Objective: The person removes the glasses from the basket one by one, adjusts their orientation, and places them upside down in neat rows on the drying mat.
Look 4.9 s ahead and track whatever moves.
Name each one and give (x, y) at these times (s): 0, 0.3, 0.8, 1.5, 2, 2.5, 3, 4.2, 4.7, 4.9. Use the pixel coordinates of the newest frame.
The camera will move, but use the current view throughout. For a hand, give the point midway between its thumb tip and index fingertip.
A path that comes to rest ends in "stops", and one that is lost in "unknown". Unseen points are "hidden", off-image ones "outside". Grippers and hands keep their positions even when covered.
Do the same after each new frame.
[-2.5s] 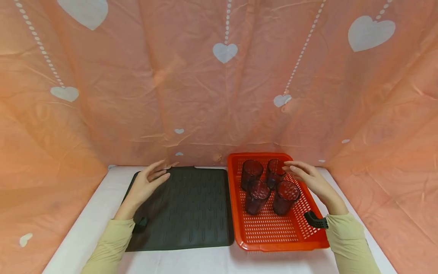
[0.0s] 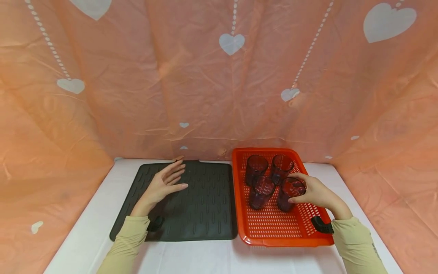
translucent purple glass: (290, 194) (292, 193) (297, 180) (280, 161) (257, 160) (239, 163) (225, 167) (219, 169) stops
left hand: (181, 172) (178, 173) (178, 174) (182, 172) (190, 173) (196, 175) (201, 175) (212, 179) stops
right hand: (285, 189) (286, 188) (292, 174) (277, 149) (254, 152) (236, 155) (221, 161) (216, 163) (220, 163) (222, 163)

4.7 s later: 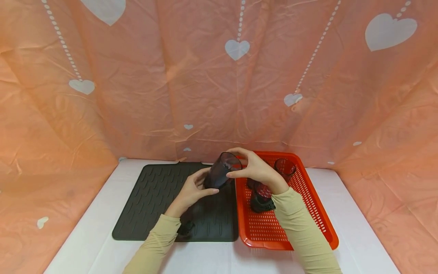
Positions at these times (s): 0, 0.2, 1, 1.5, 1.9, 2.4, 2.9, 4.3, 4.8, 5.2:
translucent purple glass: (222, 170) (221, 171) (214, 173) (213, 173) (214, 173) (212, 171) (199, 168) (157, 178) (148, 183) (143, 186)
left hand: (213, 179) (213, 179) (203, 178) (201, 175) (203, 174) (200, 171) (187, 168) (144, 180) (137, 184) (132, 183)
right hand: (223, 164) (225, 164) (226, 167) (227, 169) (227, 170) (227, 168) (240, 161) (271, 171) (271, 176) (267, 178)

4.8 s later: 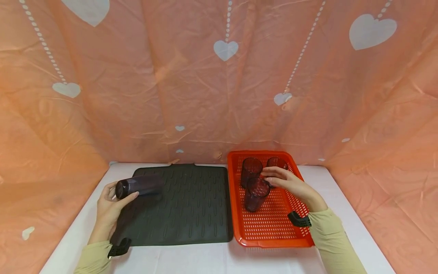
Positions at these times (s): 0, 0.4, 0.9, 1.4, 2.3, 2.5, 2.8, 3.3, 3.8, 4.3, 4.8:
translucent purple glass: (140, 186) (134, 190) stops
left hand: (127, 188) (122, 188) (123, 186) (125, 185) (126, 183) (123, 182) (122, 183) (124, 183) (124, 181) (122, 182) (120, 182)

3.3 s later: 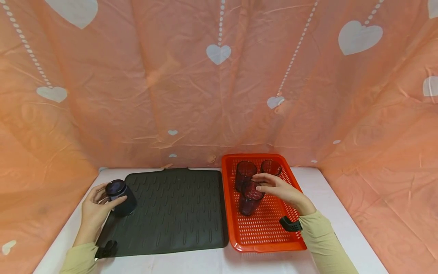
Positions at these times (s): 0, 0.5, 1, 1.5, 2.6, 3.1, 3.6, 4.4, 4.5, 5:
translucent purple glass: (250, 199) (250, 199) (251, 198) (251, 198) (251, 198) (252, 198) (255, 196) (252, 182) (251, 181) (242, 177)
right hand: (252, 183) (250, 188) (248, 191) (247, 192) (246, 193) (247, 193) (252, 190) (253, 176) (252, 174) (244, 169)

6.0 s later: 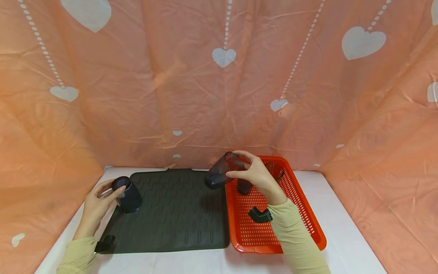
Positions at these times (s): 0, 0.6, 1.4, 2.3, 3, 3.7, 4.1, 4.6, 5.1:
translucent purple glass: (223, 170) (216, 172) (210, 175) (202, 174) (196, 174) (194, 176) (192, 177) (192, 181) (189, 185)
left hand: (116, 184) (116, 183) (117, 179) (149, 172) (171, 176) (182, 183) (182, 183) (180, 183) (175, 185)
right hand: (227, 162) (220, 164) (214, 167) (209, 166) (205, 166) (202, 167) (203, 169) (206, 174) (212, 177)

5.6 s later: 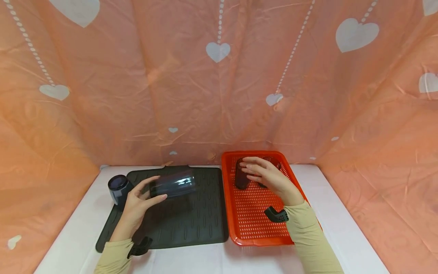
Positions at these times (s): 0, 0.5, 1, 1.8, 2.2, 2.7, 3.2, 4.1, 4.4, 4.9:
translucent purple glass: (172, 185) (164, 189) (158, 187) (152, 185) (150, 185) (148, 186) (148, 187) (149, 189) stops
left hand: (159, 186) (149, 190) (144, 188) (138, 184) (137, 183) (135, 183) (137, 182) stops
right hand: (242, 163) (259, 159) (270, 158) (275, 155) stops

